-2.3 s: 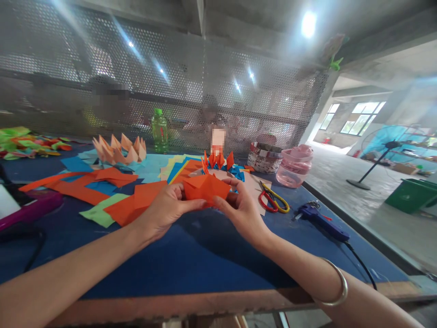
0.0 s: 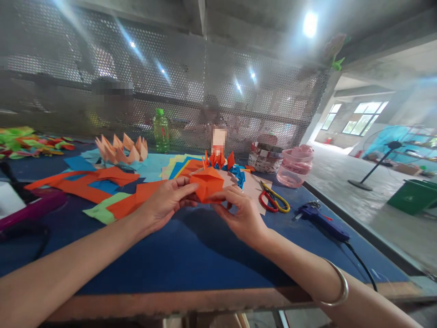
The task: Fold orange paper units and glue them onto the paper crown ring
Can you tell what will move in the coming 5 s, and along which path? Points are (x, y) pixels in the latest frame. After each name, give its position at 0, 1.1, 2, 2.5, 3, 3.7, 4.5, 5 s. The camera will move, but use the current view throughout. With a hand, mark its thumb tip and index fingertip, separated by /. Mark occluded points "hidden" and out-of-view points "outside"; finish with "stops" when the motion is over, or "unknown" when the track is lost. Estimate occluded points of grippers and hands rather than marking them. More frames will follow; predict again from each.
orange folded paper unit: (206, 185) (208, 192) (209, 192) (212, 189) stops
left hand: (203, 187)/(198, 189) (210, 197)/(204, 195) (209, 198)/(204, 195) (211, 202)/(209, 197) (214, 205)/(212, 198) (213, 205)/(213, 194) (217, 210)/(212, 214) (215, 209)/(210, 215)
right hand: (215, 204)/(209, 202) (212, 206)/(205, 198) (216, 210)/(207, 204) (214, 202)/(220, 207) (216, 202)/(222, 207) (210, 201)/(215, 194) (211, 202)/(210, 203) (212, 201)/(210, 202)

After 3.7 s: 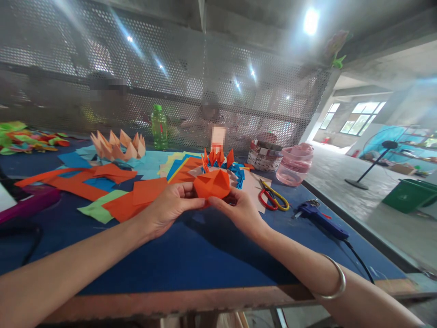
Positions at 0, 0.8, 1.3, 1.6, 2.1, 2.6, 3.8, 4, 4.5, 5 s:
left hand: (213, 203)/(213, 192) (216, 208)/(211, 212) (214, 207)/(210, 213) (214, 205)/(208, 213) (213, 204)/(208, 208) (213, 207)/(208, 212) (210, 195)/(205, 198) (211, 196)/(205, 198) (212, 198)/(208, 200) (214, 199)/(207, 203)
right hand: (210, 199)/(214, 192) (210, 200)/(209, 201) (211, 199)/(209, 200) (212, 198)/(209, 201) (218, 194)/(217, 206) (210, 200)/(211, 207) (211, 198)/(214, 209) (211, 197)/(215, 209) (210, 199)/(217, 212) (207, 203)/(214, 214)

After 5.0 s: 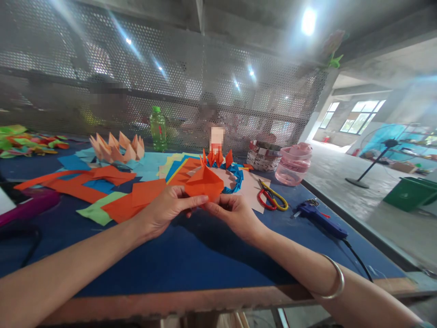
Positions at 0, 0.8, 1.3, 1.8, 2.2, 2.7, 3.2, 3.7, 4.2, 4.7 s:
orange folded paper unit: (205, 185) (205, 188) (204, 190) (203, 189) (206, 189) (212, 186) (212, 186) (203, 196) stops
left hand: (212, 200)/(205, 204) (210, 202)/(205, 207) (209, 201)/(205, 204) (208, 198)/(204, 202) (210, 202)/(203, 207) (210, 197)/(204, 206) (206, 191)/(202, 201) (197, 178)/(201, 187) (199, 184)/(201, 187) (201, 185)/(198, 191)
right hand: (204, 204)/(212, 215) (205, 203)/(205, 206) (215, 195)/(214, 209) (216, 189)/(214, 204) (200, 213)/(207, 222) (204, 208)/(208, 217) (205, 206)/(206, 214) (200, 219)/(205, 224) (208, 202)/(211, 208) (213, 197)/(213, 204)

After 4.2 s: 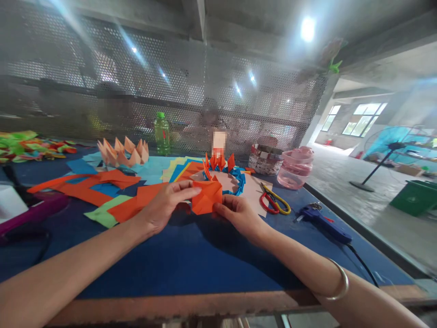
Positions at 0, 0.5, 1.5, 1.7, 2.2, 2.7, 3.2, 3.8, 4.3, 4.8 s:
orange folded paper unit: (206, 196) (206, 198) (212, 205) (208, 199) (204, 192) (206, 196) (211, 204) (206, 208) (205, 218) (203, 225)
left hand: (203, 187)/(205, 190) (205, 189)/(202, 194) (215, 214)/(209, 214) (212, 207)/(208, 207) (211, 203)/(210, 199) (214, 209)/(208, 204) (191, 212)/(213, 198) (193, 208)/(195, 213) (195, 220)/(197, 227) (193, 233)/(192, 243)
right hand: (211, 205)/(215, 212) (216, 200)/(216, 208) (221, 195)/(222, 196) (222, 196)/(226, 185) (216, 205)/(220, 195) (217, 200)/(219, 204) (224, 199)/(219, 198) (216, 206)/(216, 202) (209, 230)/(207, 231) (208, 237)/(214, 241)

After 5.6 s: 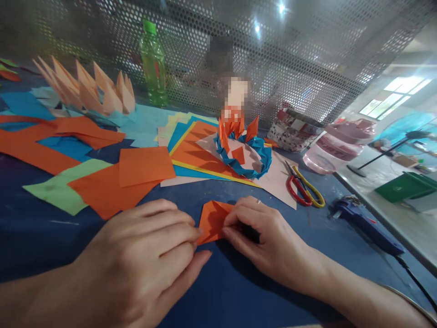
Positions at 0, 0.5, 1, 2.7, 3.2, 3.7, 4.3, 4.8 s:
orange folded paper unit: (214, 221) (214, 221) (215, 218) (217, 220) (221, 220) (216, 221) (214, 223) (210, 231)
right hand: (226, 229)/(229, 238) (225, 225)/(230, 233) (225, 225)/(230, 233) (241, 221)/(240, 214) (245, 219)/(234, 218) (240, 223)/(229, 223) (227, 229)/(225, 230) (237, 230)/(222, 238)

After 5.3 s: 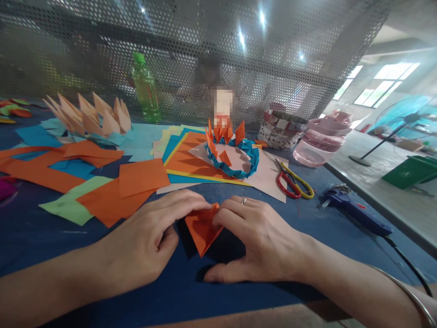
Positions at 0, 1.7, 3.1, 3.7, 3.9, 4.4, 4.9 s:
orange folded paper unit: (203, 229) (203, 223) (209, 220) (211, 222) stops
right hand: (202, 287)/(216, 234) (217, 235)/(223, 242) (223, 227)/(226, 230) (232, 227)/(227, 231) (227, 228)/(230, 231) (236, 227)/(231, 230) (226, 229)/(231, 227)

